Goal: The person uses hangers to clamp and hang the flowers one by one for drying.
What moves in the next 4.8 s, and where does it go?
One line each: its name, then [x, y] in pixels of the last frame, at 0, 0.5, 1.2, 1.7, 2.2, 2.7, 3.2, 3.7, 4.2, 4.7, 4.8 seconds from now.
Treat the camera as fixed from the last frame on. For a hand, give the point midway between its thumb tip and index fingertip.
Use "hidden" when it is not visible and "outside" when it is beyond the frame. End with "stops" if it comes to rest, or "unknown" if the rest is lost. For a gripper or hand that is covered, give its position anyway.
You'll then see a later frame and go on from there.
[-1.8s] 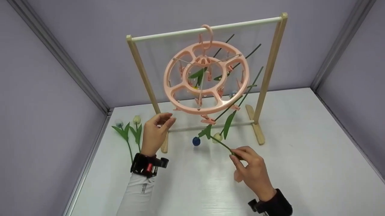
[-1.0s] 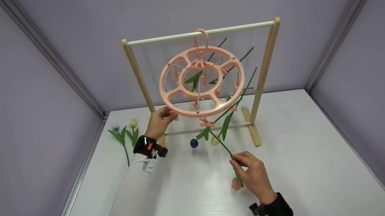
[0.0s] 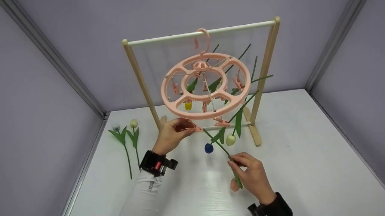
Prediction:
pink tulip: [230, 157] [227, 148] [219, 135] [220, 133] [217, 130] [214, 125] [210, 121] [208, 121] [200, 126] stops
left hand: [196, 124] [202, 128] [208, 129] [209, 129] [208, 127] [205, 124] [202, 122] [199, 121] [192, 124] [164, 143] [156, 147]
right hand: [228, 160] [224, 151] [218, 139] [217, 138] [221, 138] [227, 144] [232, 144] [237, 143] [241, 143] [250, 147] [251, 148]

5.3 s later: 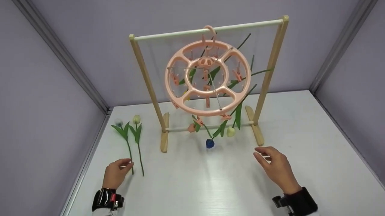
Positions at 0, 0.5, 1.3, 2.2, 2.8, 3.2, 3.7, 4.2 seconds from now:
light blue tulip: [128, 142] [127, 142] [124, 140] [123, 137] [198, 154] [215, 156] [225, 157] [229, 151]
left hand: [134, 159] [133, 160] [118, 163] [102, 150] [165, 153] [190, 150] [204, 145] [186, 123]
right hand: [254, 150] [254, 152] [255, 153] [251, 153] [234, 163] [221, 159] [222, 160] [228, 156]

